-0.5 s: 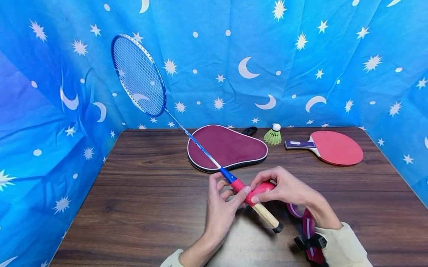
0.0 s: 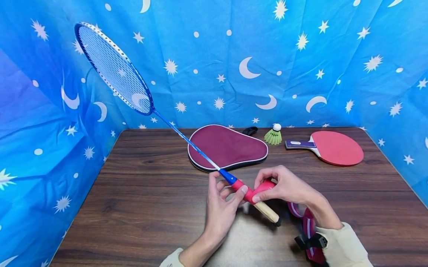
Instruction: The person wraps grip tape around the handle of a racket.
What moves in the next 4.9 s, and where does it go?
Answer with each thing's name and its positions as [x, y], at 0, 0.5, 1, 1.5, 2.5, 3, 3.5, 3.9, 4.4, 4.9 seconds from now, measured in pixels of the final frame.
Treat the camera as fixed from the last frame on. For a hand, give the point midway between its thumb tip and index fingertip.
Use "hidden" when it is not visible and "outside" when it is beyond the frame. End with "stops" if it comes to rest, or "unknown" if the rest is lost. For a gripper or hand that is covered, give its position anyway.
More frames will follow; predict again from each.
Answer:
blue and white badminton racket: [166, 121] [166, 118] [162, 121] [165, 118] [163, 120] [169, 114] [166, 118] [156, 123] [155, 125] [161, 118]

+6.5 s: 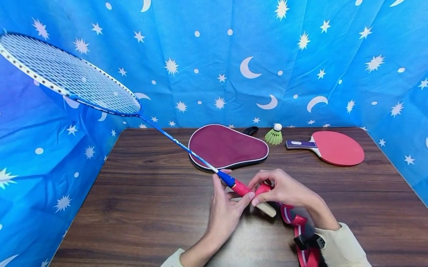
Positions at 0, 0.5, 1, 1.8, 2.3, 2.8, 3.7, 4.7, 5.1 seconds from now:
blue and white badminton racket: [155, 127] [159, 120] [158, 119] [170, 117] [171, 115] [169, 116] [166, 119] [160, 124] [167, 116]
pink grip tape: [263, 190] [262, 195] [265, 193] [273, 202] [285, 193] [289, 222] [267, 195] [268, 193] [269, 191]
right hand: [254, 194] [256, 198] [258, 194] [276, 204] [308, 184] [311, 185] [259, 202] [259, 199] [260, 197]

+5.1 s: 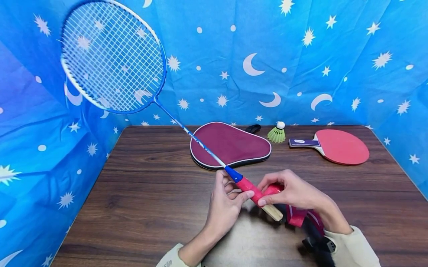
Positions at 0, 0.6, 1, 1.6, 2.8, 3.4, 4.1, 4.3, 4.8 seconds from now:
blue and white badminton racket: [169, 114] [171, 112] [175, 112] [173, 114] [181, 101] [175, 104] [174, 107] [172, 104] [175, 108]

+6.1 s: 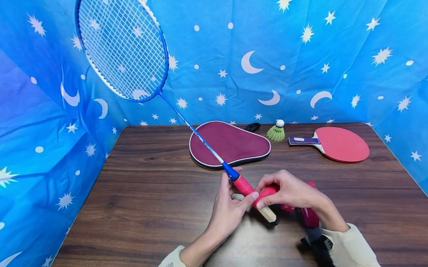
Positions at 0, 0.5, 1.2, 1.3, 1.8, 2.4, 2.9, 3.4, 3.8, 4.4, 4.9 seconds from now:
blue and white badminton racket: [173, 108] [164, 119] [164, 117] [165, 115] [166, 115] [168, 108] [165, 111] [163, 110] [162, 114] [160, 114] [165, 112]

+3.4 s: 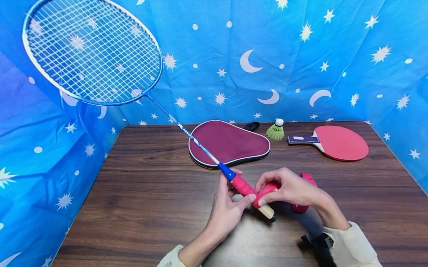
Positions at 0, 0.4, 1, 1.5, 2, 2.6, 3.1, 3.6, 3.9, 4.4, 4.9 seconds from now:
blue and white badminton racket: [162, 109] [161, 113] [159, 114] [164, 112] [179, 97] [185, 88] [170, 106] [148, 121] [150, 118] [152, 116] [147, 122]

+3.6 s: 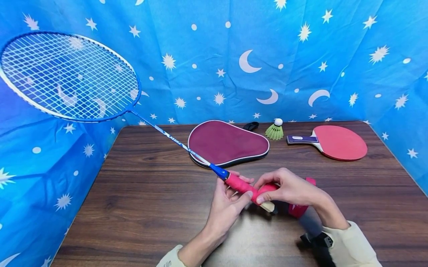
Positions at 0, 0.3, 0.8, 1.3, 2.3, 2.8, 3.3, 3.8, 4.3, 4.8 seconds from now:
blue and white badminton racket: [147, 122] [149, 118] [151, 116] [146, 122] [144, 132] [147, 134] [144, 121] [146, 121] [150, 117] [160, 110]
left hand: [248, 182] [251, 183] [251, 185] [252, 189] [256, 190] [255, 190] [255, 189] [250, 184] [250, 186] [249, 189]
right hand: [259, 195] [260, 197] [262, 197] [264, 199] [266, 201] [265, 202] [263, 200] [260, 198] [263, 201] [260, 204]

